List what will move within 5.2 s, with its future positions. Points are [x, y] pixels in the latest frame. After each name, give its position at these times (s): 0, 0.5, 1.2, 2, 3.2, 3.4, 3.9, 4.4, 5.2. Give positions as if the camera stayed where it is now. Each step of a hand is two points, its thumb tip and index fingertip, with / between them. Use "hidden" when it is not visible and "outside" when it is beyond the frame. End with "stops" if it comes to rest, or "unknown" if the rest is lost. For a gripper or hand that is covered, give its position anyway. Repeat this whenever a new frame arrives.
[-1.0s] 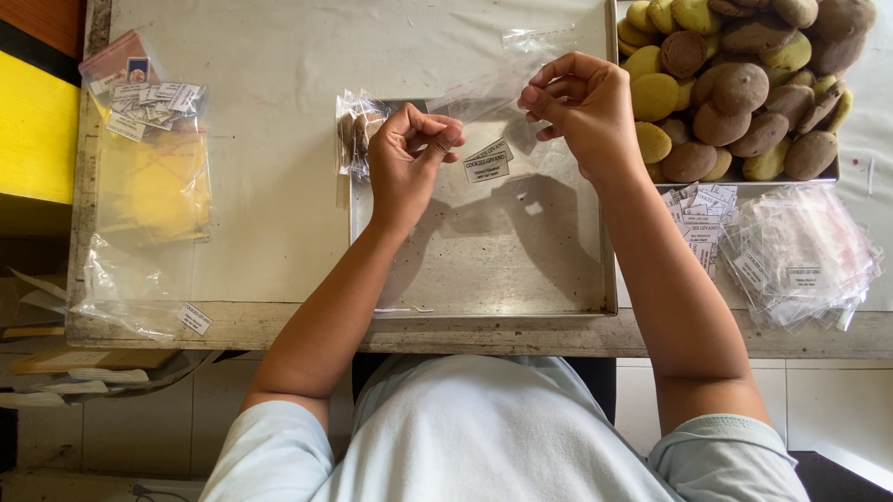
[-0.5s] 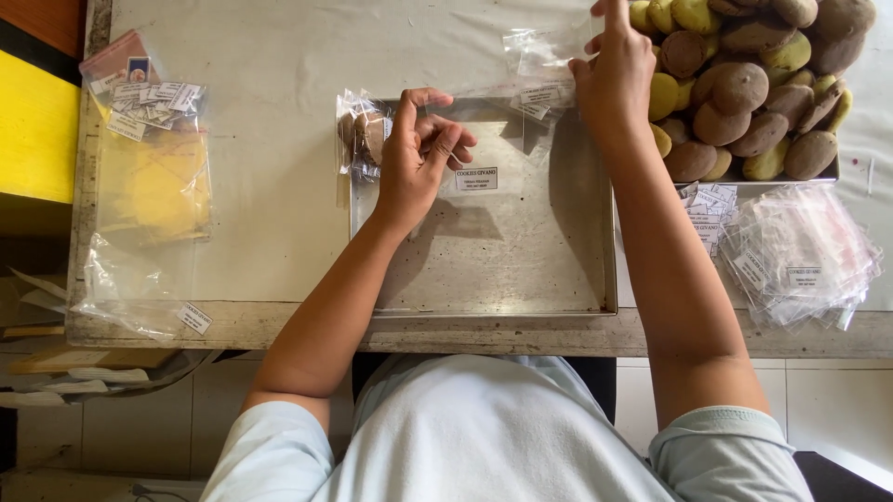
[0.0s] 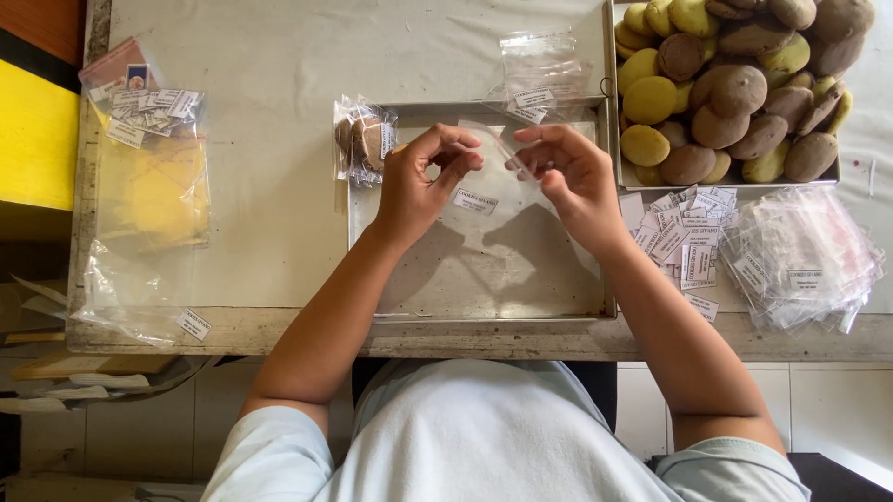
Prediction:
clear plastic bag with label: [488, 179] [524, 166] [499, 189] [489, 198] [508, 166] [497, 172] [494, 188] [482, 191] [488, 172]
left hand: [482, 155]/[478, 146] [493, 177]/[492, 194] [494, 181]/[507, 161] [491, 178]/[494, 159] [489, 167]/[500, 139] [467, 147]/[490, 137] [472, 151]/[489, 129] [490, 166]/[498, 153] [463, 136]/[458, 145]
right hand: [529, 186]/[515, 130] [545, 152]/[554, 146] [526, 173]/[524, 170] [514, 178]/[521, 184] [523, 177]/[525, 165] [515, 184]/[517, 174] [495, 196]/[481, 170] [495, 196]/[482, 182] [576, 181]/[564, 157]

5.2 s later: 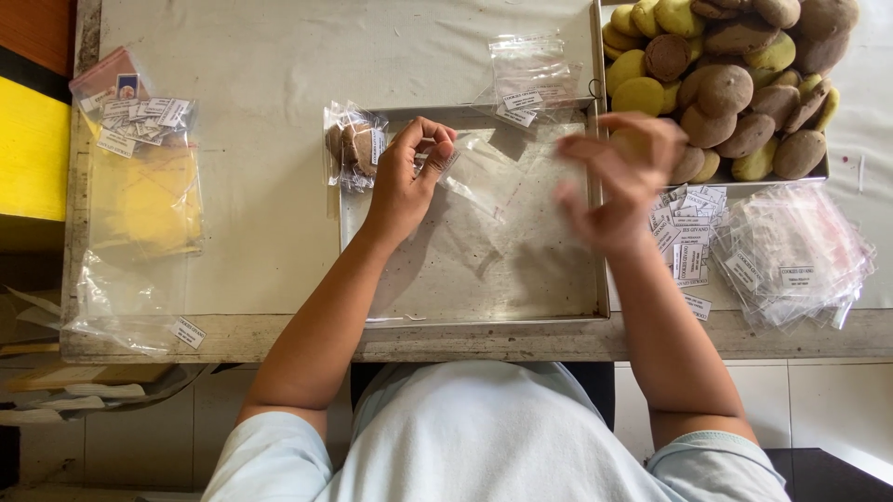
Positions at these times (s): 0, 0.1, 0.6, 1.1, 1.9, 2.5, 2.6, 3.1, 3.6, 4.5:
round brown cookie: [724, 89] [724, 89] [724, 89] [724, 89] [684, 85] [529, 193] [527, 193] [505, 185] [495, 180] [483, 188]
left hand: [451, 141]/[448, 149] [451, 142]/[449, 148] [451, 142]/[451, 150] [453, 142]/[453, 151] [453, 141]/[453, 152] [460, 151]/[459, 159] [460, 152]/[459, 160] [461, 151]/[458, 158] [464, 155]/[463, 163] [473, 167]/[476, 175]
right hand: [565, 183]/[552, 160] [662, 90]/[665, 88] [638, 93]/[665, 79] [738, 69]/[761, 88] [677, 97]/[698, 94] [538, 199]/[539, 187] [538, 196]/[537, 189] [513, 191]/[514, 197] [512, 182]/[515, 189] [497, 194]/[513, 192]

